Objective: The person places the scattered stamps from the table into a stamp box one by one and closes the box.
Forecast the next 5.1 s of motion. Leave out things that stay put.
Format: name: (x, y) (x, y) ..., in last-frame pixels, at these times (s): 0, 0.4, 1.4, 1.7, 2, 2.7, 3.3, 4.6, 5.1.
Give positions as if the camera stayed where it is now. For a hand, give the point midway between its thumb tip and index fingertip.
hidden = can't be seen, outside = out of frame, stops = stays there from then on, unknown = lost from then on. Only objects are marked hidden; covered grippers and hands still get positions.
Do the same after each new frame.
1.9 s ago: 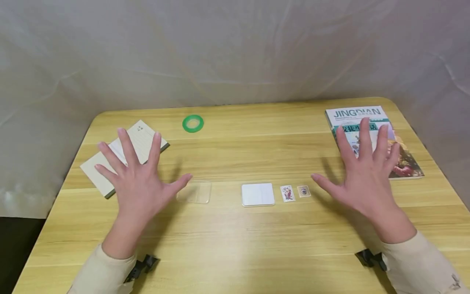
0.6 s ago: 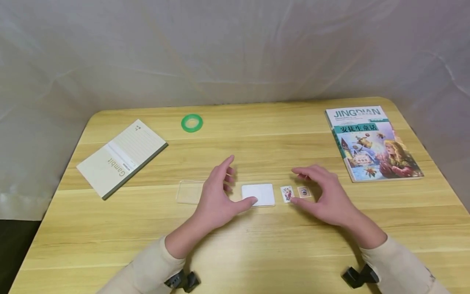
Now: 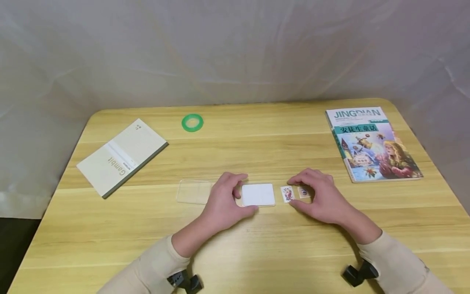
white stamp with red picture: (288, 194) (288, 194) (282, 193) (275, 193) (266, 193) (254, 194) stops
right hand: (290, 194) (290, 194) (283, 195) (277, 194) (267, 195) (255, 196) (256, 196) (286, 190) (303, 191)

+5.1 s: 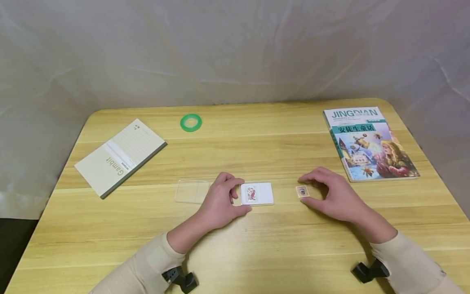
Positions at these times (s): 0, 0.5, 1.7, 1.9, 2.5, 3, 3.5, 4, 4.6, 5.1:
small tan stamp with dark picture: (302, 191) (302, 191) (304, 192) (303, 192) (299, 189) (294, 192) (295, 189) (285, 190) (271, 191) (269, 192)
right hand: (301, 190) (303, 192) (305, 193) (305, 192) (300, 191) (297, 192) (295, 191) (285, 191) (270, 192) (267, 193)

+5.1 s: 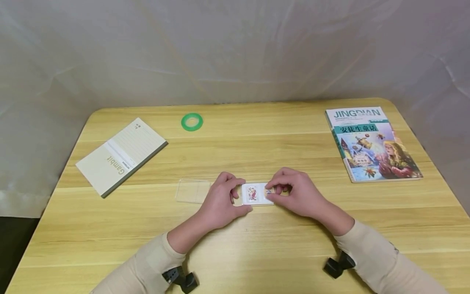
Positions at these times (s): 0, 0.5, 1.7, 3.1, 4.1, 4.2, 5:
clear plastic box lid: (194, 190) (194, 190) (194, 190) (193, 191) (208, 188) (212, 188) (247, 188)

